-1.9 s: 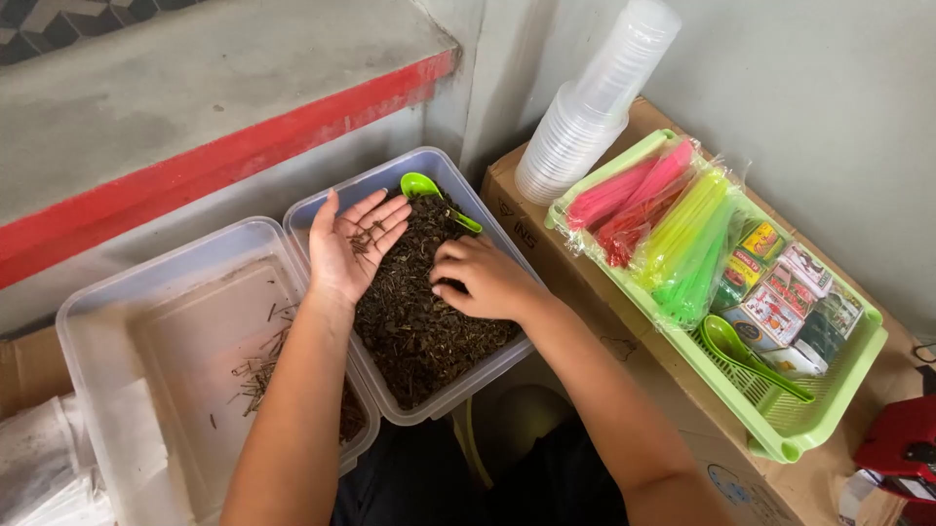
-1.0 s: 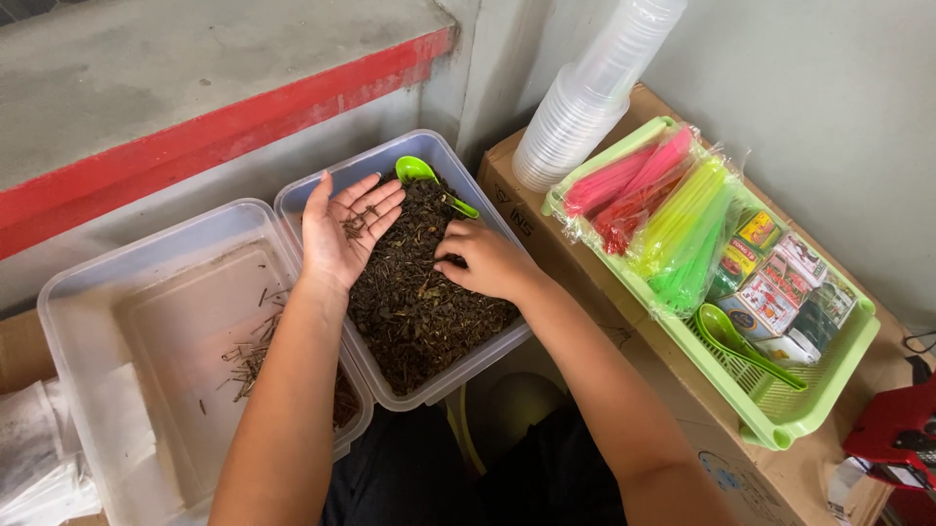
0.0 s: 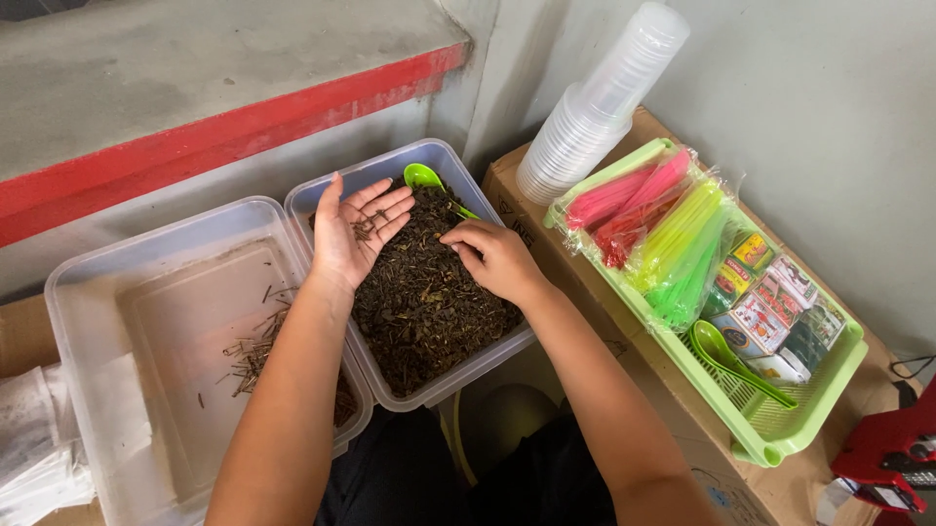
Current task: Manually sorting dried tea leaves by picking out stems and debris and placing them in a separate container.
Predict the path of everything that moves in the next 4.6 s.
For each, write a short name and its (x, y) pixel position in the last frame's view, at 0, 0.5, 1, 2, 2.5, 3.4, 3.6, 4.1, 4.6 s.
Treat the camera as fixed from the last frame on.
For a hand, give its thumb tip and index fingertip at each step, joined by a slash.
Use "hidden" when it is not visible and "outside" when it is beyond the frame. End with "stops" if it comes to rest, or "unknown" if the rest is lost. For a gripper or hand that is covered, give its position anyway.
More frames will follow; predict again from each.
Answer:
small bunch of dried tea stems: (367, 225) (394, 245) (386, 239) hidden hidden hidden hidden hidden hidden
left hand: (333, 175)/(390, 181) (379, 185)/(436, 215) (367, 185)/(418, 203) (244, 296)/(266, 281) (304, 171)/(327, 142) (263, 197)/(330, 162) (259, 200)/(319, 162) (259, 194)/(323, 161) (257, 194)/(331, 164)
right hand: (456, 241)/(440, 239) (454, 248)/(443, 254) (434, 253)/(428, 214) (426, 292)/(415, 241) (428, 282)/(420, 249) (426, 276)/(425, 271) (376, 315)/(358, 263) (400, 238)/(389, 228) (435, 210)/(431, 227)

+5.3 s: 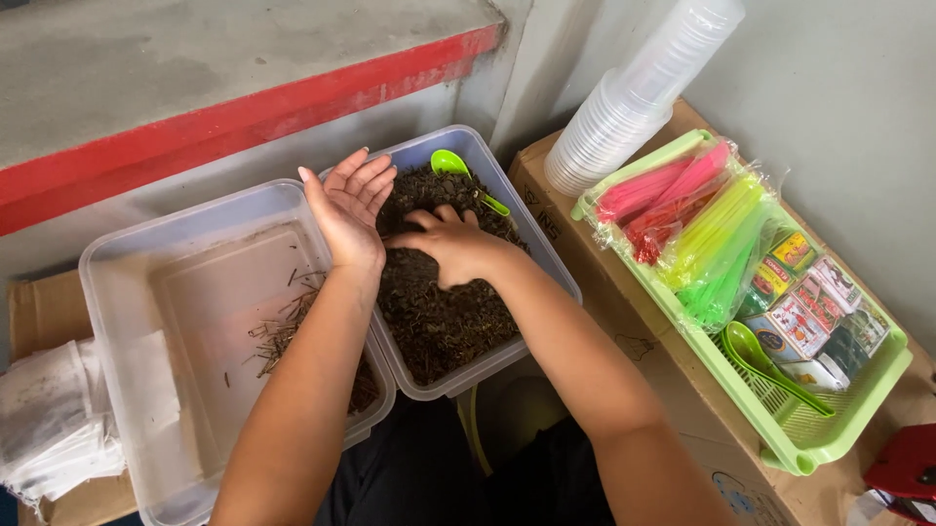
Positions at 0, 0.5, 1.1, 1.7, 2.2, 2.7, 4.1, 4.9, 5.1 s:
left hand: (297, 173)/(365, 150) (298, 172)/(366, 150) (305, 170)/(377, 149) (322, 165)/(394, 157) (333, 164)/(406, 160) (382, 171)/(455, 201) (321, 171)/(384, 163) (313, 173)/(373, 162) (316, 174)/(374, 162)
right hand: (446, 288)/(396, 245) (434, 188)/(431, 183) (439, 203)/(440, 212) (468, 265)/(458, 269) (460, 251)/(456, 256) (432, 211)/(419, 217) (436, 231)/(428, 214) (428, 258)/(435, 246) (419, 255)/(411, 242)

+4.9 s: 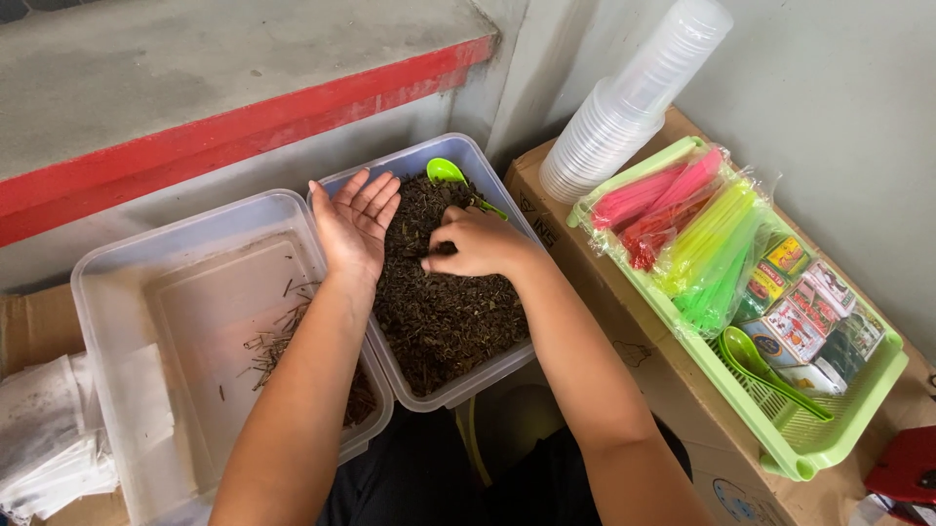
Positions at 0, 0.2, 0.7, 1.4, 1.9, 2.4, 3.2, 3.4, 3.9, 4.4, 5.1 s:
left hand: (310, 183)/(370, 171) (313, 183)/(371, 171) (311, 180)/(371, 170) (314, 180)/(372, 170) (328, 176)/(396, 172) (320, 177)/(386, 172) stops
right hand: (425, 266)/(433, 254) (416, 263)/(409, 250) (424, 277)/(419, 287) (439, 309)/(432, 298) (423, 264)/(425, 271) (443, 224)/(436, 226) (463, 350)/(403, 291) (443, 304)/(403, 280) (427, 224)/(419, 226) (444, 255)/(432, 255) (449, 225)/(443, 230)

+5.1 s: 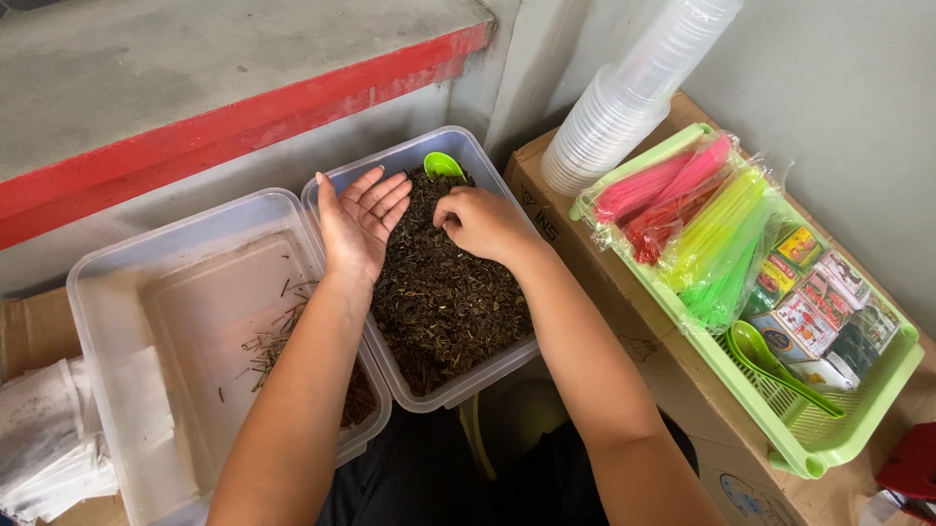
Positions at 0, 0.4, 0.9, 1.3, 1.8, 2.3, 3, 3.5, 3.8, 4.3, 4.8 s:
left hand: (315, 175)/(383, 168) (315, 175)/(383, 170) (319, 173)/(386, 169) (318, 174)/(385, 170) (326, 173)/(395, 171) (327, 173)/(396, 171) (339, 173)/(404, 175) (338, 171)/(405, 175) (353, 174)/(418, 181) (375, 179)/(435, 198) (314, 175)/(359, 170)
right hand: (448, 223)/(441, 229) (445, 242)/(450, 245) (455, 222)/(449, 231) (447, 239)/(460, 255) (471, 262)/(468, 264) (476, 265)/(462, 267) (456, 235)/(444, 253) (459, 251)/(451, 254) (449, 245)/(447, 250) (432, 210)/(419, 217) (415, 340)/(385, 279)

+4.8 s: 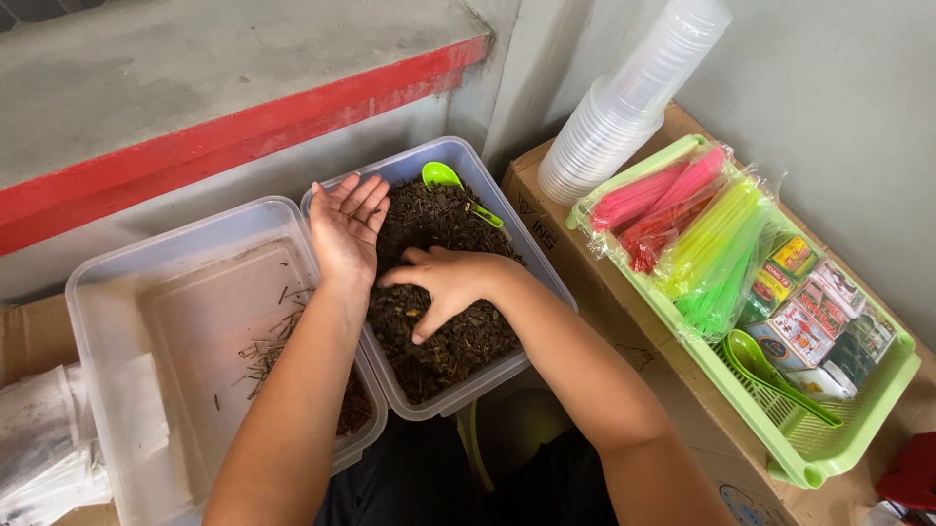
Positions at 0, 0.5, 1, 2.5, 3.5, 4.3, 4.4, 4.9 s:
left hand: (314, 182)/(358, 177) (315, 182)/(363, 176) (315, 183)/(366, 176) (317, 182)/(371, 176) (353, 188)/(409, 195) (328, 185)/(379, 181) stops
right hand: (412, 345)/(383, 285) (423, 263)/(399, 247) (426, 218)/(427, 221) (428, 256)/(424, 254) (418, 227)/(406, 225) (403, 282)/(411, 258) (401, 321)/(402, 274) (410, 288)/(393, 261)

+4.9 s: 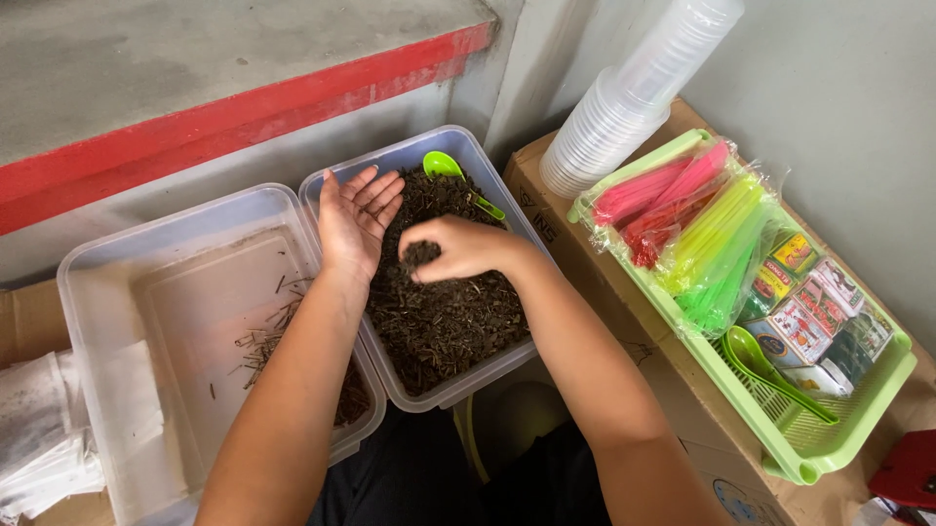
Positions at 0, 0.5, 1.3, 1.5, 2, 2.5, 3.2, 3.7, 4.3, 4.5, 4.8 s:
left hand: (325, 172)/(377, 168) (326, 173)/(376, 168) (328, 171)/(378, 167) (326, 171)/(377, 168) (328, 172)/(380, 168) (358, 174)/(420, 184) (314, 175)/(365, 166) stops
right hand: (411, 279)/(394, 252) (426, 191)/(424, 188) (431, 267)/(426, 266) (434, 280)/(425, 278) (421, 252)/(419, 255) (426, 188)/(414, 187) (414, 290)/(400, 270) (419, 214)/(428, 229) (428, 235)/(417, 239) (425, 253)/(414, 249) (419, 256)/(415, 253)

